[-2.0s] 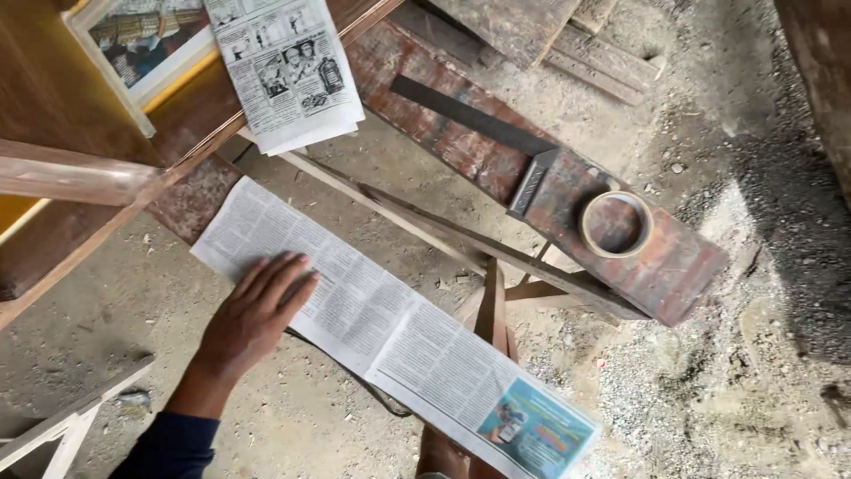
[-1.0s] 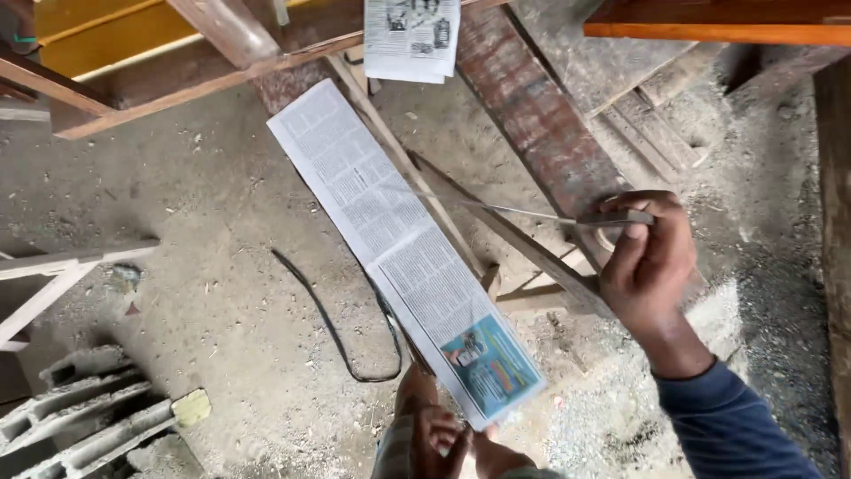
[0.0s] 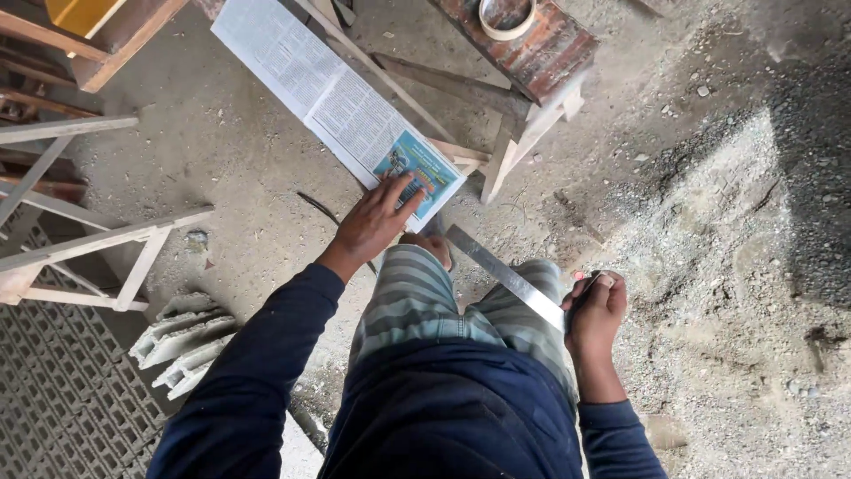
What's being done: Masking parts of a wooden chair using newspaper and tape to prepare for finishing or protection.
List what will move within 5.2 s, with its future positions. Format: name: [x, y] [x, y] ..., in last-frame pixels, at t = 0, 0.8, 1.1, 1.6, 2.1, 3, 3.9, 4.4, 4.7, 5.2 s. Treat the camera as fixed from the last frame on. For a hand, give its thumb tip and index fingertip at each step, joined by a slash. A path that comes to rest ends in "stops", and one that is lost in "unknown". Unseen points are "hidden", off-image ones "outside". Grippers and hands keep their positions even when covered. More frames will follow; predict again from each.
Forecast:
metal try square: [525, 291] [521, 258] [522, 248] [524, 246] [526, 244] [502, 231] [469, 186] [454, 183] stops
left hand: [402, 215]/[421, 188] [398, 206]/[401, 195] [394, 208]/[397, 198] [392, 211]/[394, 200] [394, 213]/[393, 203] [405, 181]/[382, 151] [445, 147]/[433, 155] [381, 105]/[334, 90] [393, 117]/[343, 96] [406, 122]/[349, 108]
right hand: [605, 273]/[595, 273] [606, 237]/[598, 238] [612, 235]/[603, 235] [617, 231]/[606, 233] [617, 225]/[607, 226] [575, 186]/[555, 185] [487, 121]/[479, 132] [461, 113]/[460, 129] [465, 115]/[462, 130] [472, 117]/[468, 136]

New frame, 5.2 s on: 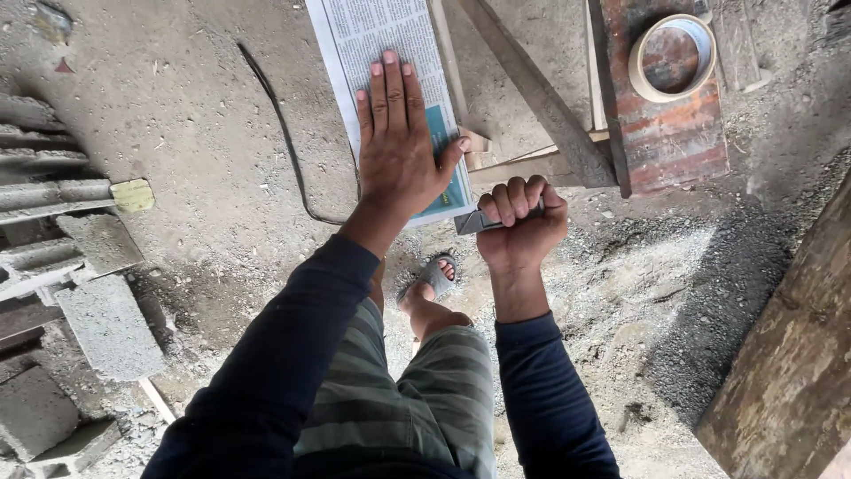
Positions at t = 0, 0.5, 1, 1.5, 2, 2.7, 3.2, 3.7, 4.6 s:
metal try square: [469, 222] [470, 220] [470, 217] [465, 213] [469, 215] [463, 193] stops
left hand: [468, 136]/[402, 66] [473, 152]/[392, 62] [470, 146]/[389, 60] [450, 105]/[392, 25] [450, 101]/[392, 35] [460, 127]/[429, 47] [444, 79]/[390, 9] [453, 101]/[390, 35] [462, 110]/[389, 36]
right hand: [550, 182]/[534, 205] [550, 182]/[536, 207] [548, 176]/[537, 202] [538, 175]/[530, 201] [543, 173]/[535, 199] [537, 149]/[527, 176] [533, 143]/[525, 169] [538, 159]/[527, 185] [546, 147]/[535, 177]

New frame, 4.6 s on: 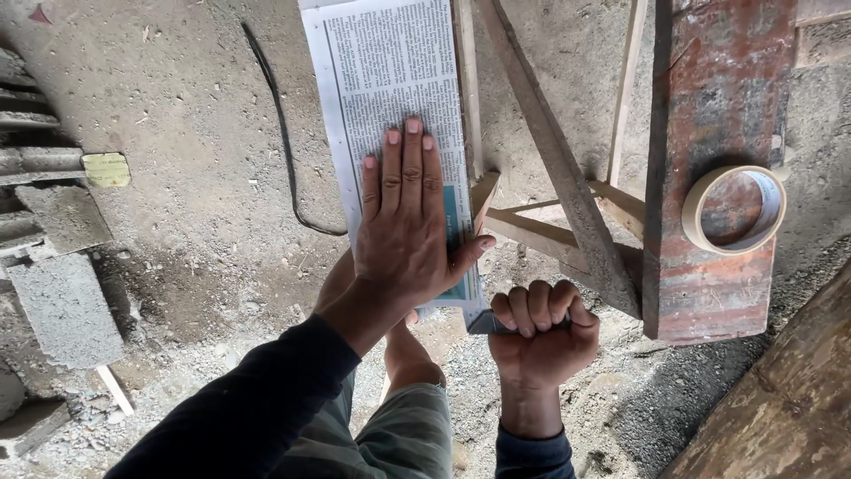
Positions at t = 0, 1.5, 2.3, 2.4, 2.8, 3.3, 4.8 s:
metal try square: [480, 319] [483, 241] [489, 252] [486, 234] [480, 150] [482, 157] [487, 34]
left hand: [493, 238]/[421, 140] [470, 114]/[404, 21] [479, 120]/[406, 18] [477, 118]/[406, 14] [460, 44]/outside [466, 25]/outside outside
right hand: [578, 290]/[560, 319] [576, 207]/[554, 240] [592, 219]/[572, 250] [589, 198]/[569, 230] [575, 105]/[552, 137] [582, 111]/[560, 147] outside/[595, 23]

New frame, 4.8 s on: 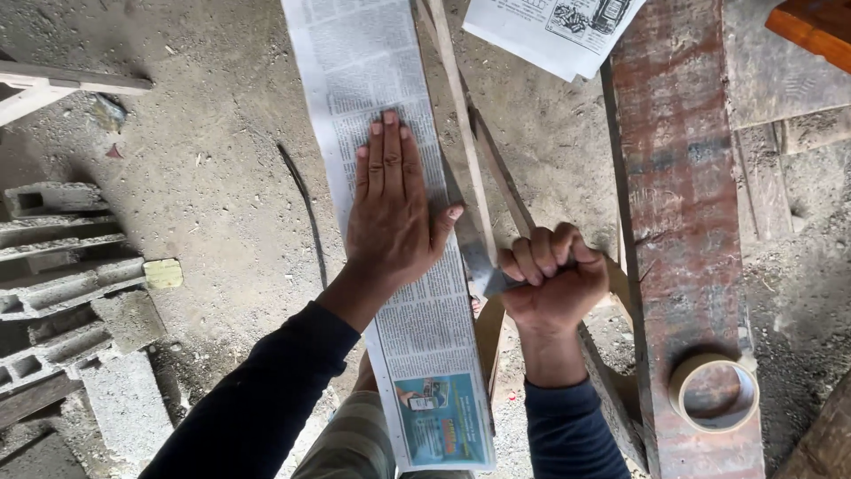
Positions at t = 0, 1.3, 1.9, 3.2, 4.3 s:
metal try square: [481, 270] [483, 297] [468, 267] [479, 206] [722, 282]
left hand: [454, 197]/[398, 128] [364, 221]/[331, 192] [426, 161]/[383, 100] [429, 157]/[381, 93] [402, 173]/[399, 150]
right hand: [575, 236]/[566, 266] [561, 258]/[552, 289] [540, 224]/[528, 253] [569, 173]/[565, 207] [657, 420]/[667, 427]

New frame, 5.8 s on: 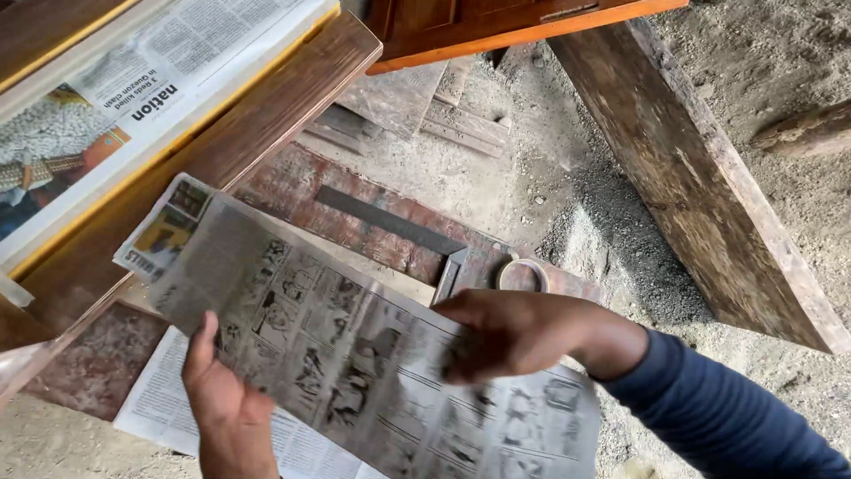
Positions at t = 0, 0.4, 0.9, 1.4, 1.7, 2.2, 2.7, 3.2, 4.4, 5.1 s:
folded newspaper with blue advert: [299, 446] [299, 446] [299, 446] [299, 446] [299, 446] [299, 446] [337, 442] [359, 421] outside outside
newspaper sheets with comics: [359, 353] [575, 204] outside outside stops
left hand: [195, 321]/[227, 306] [503, 144]/[482, 113] outside [536, 42]/[542, 52] [673, 197]/[646, 188] outside outside outside outside outside
right hand: [453, 386]/[430, 354] [755, 255]/[711, 224] outside [713, 36]/[709, 26] [637, 163]/[633, 163] [502, 332]/[486, 317] [432, 453]/[434, 434] [447, 400]/[451, 404] [545, 457]/[522, 452] outside

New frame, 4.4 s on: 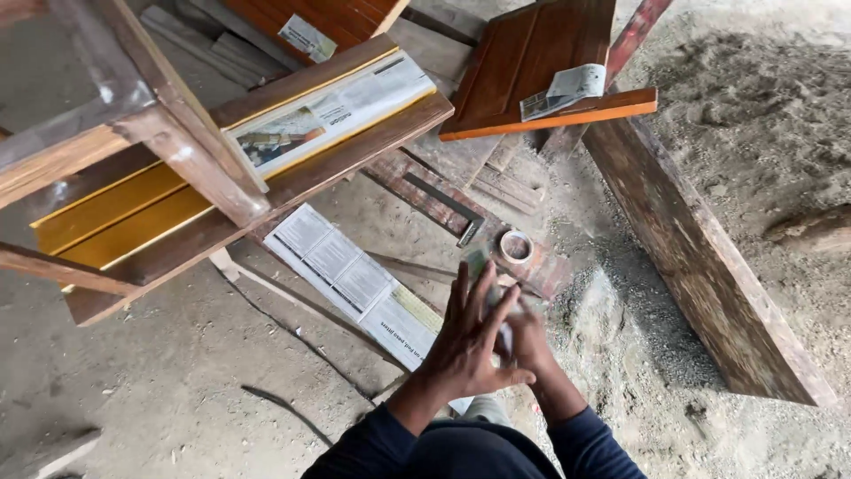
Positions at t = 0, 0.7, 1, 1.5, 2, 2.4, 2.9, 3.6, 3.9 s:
folded newspaper with blue advert: [372, 299] [372, 299] [372, 299] [372, 299] [372, 299] [372, 299] [385, 315] [400, 309] [398, 302]
single newspaper strip with green table: [378, 306] [378, 306] [378, 306] [378, 306] [378, 306] [378, 306] [388, 317] [393, 318] [347, 326]
left hand: [535, 372]/[513, 290] [508, 310]/[483, 248] [518, 297]/[504, 255] [270, 451]/[246, 432] [333, 414]/[326, 404] [346, 318]/[334, 325] [367, 327]/[365, 330] [363, 324]/[362, 328] [309, 339]/[309, 337]
right hand: [517, 306]/[506, 310] [490, 269]/[472, 265] [492, 269]/[486, 272] outside [358, 261]/[355, 252] [444, 359]/[457, 318] [477, 361]/[483, 357] [484, 356]/[493, 363] [484, 351]/[483, 353]

